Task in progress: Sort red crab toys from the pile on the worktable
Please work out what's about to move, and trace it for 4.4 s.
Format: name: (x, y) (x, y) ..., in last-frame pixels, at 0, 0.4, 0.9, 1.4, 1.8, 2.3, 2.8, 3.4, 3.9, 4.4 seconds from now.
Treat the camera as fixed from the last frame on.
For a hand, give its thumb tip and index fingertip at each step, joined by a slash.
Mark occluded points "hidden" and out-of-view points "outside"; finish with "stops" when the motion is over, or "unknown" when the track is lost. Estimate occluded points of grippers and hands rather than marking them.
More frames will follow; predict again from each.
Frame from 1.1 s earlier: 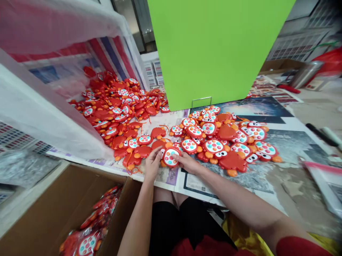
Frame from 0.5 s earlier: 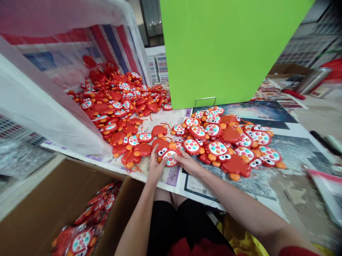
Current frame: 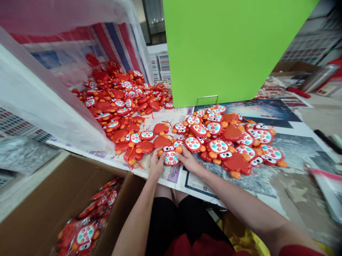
red crab toy: (171, 156) (171, 154) (207, 121) (232, 120) stops
red crab toy: (161, 142) (161, 142) (162, 143) (161, 147) (166, 155) (166, 158) (207, 128) hidden hidden hidden
red crab toy: (161, 129) (161, 129) (161, 129) (161, 129) (161, 129) (161, 129) (161, 129) (164, 134) (168, 156) (168, 158)
left hand: (165, 152)/(163, 149) (174, 159)/(161, 143) (166, 152)/(161, 141) (155, 146)/(153, 143) (162, 154)/(157, 146) (161, 153)/(157, 146) (159, 140)/(157, 134) (159, 131)/(158, 129) (170, 160)/(157, 144) (163, 153)/(158, 145)
right hand: (174, 153)/(174, 151) (175, 152)/(175, 146) (194, 136)/(183, 134) (173, 150)/(171, 143) (173, 152)/(172, 151) (170, 158)/(169, 154) (180, 154)/(172, 147) (175, 150)/(170, 145) (174, 150)/(171, 149) (171, 160)/(169, 151)

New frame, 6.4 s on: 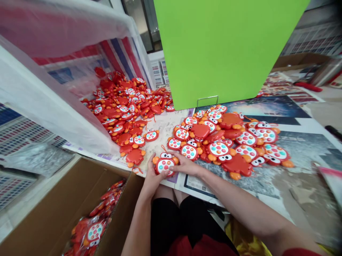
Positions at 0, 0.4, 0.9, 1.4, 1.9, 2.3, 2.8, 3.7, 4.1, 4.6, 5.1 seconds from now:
red crab toy: (166, 165) (176, 146) (221, 161) stops
red crab toy: (135, 156) (135, 156) (135, 155) (165, 164) (166, 164) (165, 165) (169, 156) (201, 126) stops
red crab toy: (151, 135) (151, 135) (151, 135) (151, 135) (151, 135) (151, 135) (151, 135) (157, 143) (165, 161) (167, 166) (165, 169)
left hand: (168, 169)/(155, 154) (150, 160)/(145, 152) (145, 157)/(139, 149) (160, 158)/(158, 152) (171, 169)/(155, 152) (163, 165)/(154, 153) (151, 161)/(148, 152) (161, 147)/(159, 143) (167, 164)/(157, 155) (168, 168)/(153, 155) (160, 164)/(155, 162)
right hand: (170, 169)/(165, 153) (182, 150)/(174, 146) (171, 168)/(163, 161) (170, 161)/(165, 156) (172, 161)/(167, 155) (173, 158)/(166, 159) (176, 158)/(170, 153) (171, 159)/(166, 152) (172, 159)/(167, 156) (170, 168)/(166, 154) (170, 170)/(163, 158)

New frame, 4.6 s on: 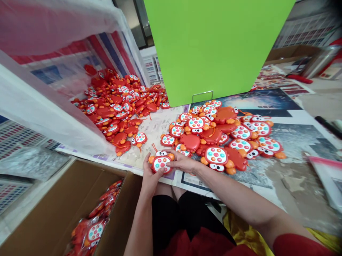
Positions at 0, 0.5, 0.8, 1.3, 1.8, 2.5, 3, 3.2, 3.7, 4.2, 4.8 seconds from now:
red crab toy: (162, 164) (161, 167) (161, 167) (180, 124) stops
red crab toy: (140, 138) (140, 138) (140, 138) (140, 138) (153, 144) (161, 157) (162, 159) (163, 161) (162, 161) (197, 120) (197, 120)
red crab toy: hidden hidden hidden hidden hidden (123, 147) (123, 147) (123, 147) (123, 147) (123, 147) (134, 143)
left hand: (165, 166)/(150, 153) (156, 163)/(152, 161) (155, 162)/(152, 161) (162, 127)/(154, 117) (157, 147)/(154, 143) (158, 157)/(151, 150) (167, 163)/(154, 152) (163, 161)/(154, 154) (151, 159)/(151, 154) (148, 146)/(144, 142) (137, 147)/(137, 139)
right hand: (166, 165)/(162, 151) (166, 168)/(159, 156) (166, 169)/(159, 155) (170, 149)/(162, 150) (168, 153)/(163, 151) (168, 157)/(164, 152) (167, 159)/(164, 151) (168, 156)/(164, 153) (169, 158)/(165, 151) (167, 163)/(161, 158) (167, 161)/(161, 158)

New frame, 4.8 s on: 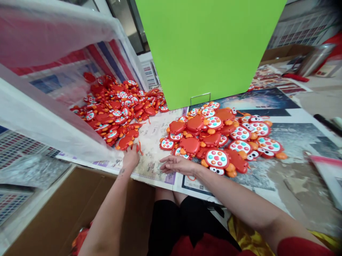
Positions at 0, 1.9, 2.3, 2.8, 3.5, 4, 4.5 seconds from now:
red crab toy: (134, 148) (194, 123) stops
red crab toy: hidden (155, 152) (171, 148) stops
red crab toy: hidden (133, 149) (135, 146) (158, 159) (163, 169) (154, 156) (185, 138)
left hand: (137, 151)/(136, 143) (159, 156)/(142, 146) (147, 145)/(135, 138) (153, 158)/(150, 152) (159, 167)/(153, 157) (160, 159)/(139, 149) (158, 135)/(159, 127)
right hand: (166, 166)/(160, 162) (165, 168)/(158, 159) (165, 170)/(159, 153) (164, 164)/(158, 156) (165, 164)/(162, 161) (165, 168)/(158, 161) (165, 167)/(159, 158)

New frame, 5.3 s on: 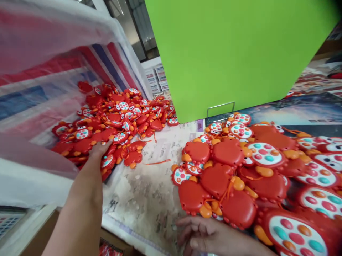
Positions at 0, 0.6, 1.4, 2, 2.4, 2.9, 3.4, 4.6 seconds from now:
red crab toy: hidden (162, 141) (166, 136) (162, 163) (200, 238) (190, 252) (184, 238) (194, 190)
red crab toy: hidden hidden hidden hidden (148, 185) (148, 185) (148, 185) (164, 202)
right hand: (193, 251)/(176, 227) (193, 249)/(177, 229) (196, 253)/(177, 231) (197, 248)/(177, 219) (201, 246)/(187, 219) outside/(181, 221) outside/(181, 222) outside

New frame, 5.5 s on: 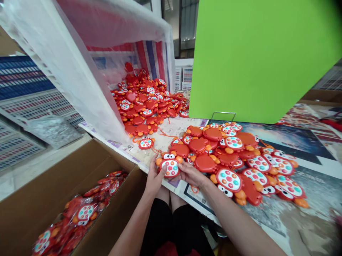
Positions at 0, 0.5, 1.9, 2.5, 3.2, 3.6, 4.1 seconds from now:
red crab toy: (169, 166) (170, 166) (218, 161) stops
red crab toy: (146, 143) (146, 143) (169, 164) (170, 169) (170, 168) (179, 157) (200, 140)
red crab toy: hidden hidden (153, 147) (153, 147) (153, 147) (153, 147) (162, 149)
right hand: (177, 167)/(171, 164) (174, 172)/(169, 166) (176, 166)/(169, 160) (175, 172)/(173, 157) (174, 176)/(169, 168) (183, 162)/(177, 164) (176, 166)/(170, 160)

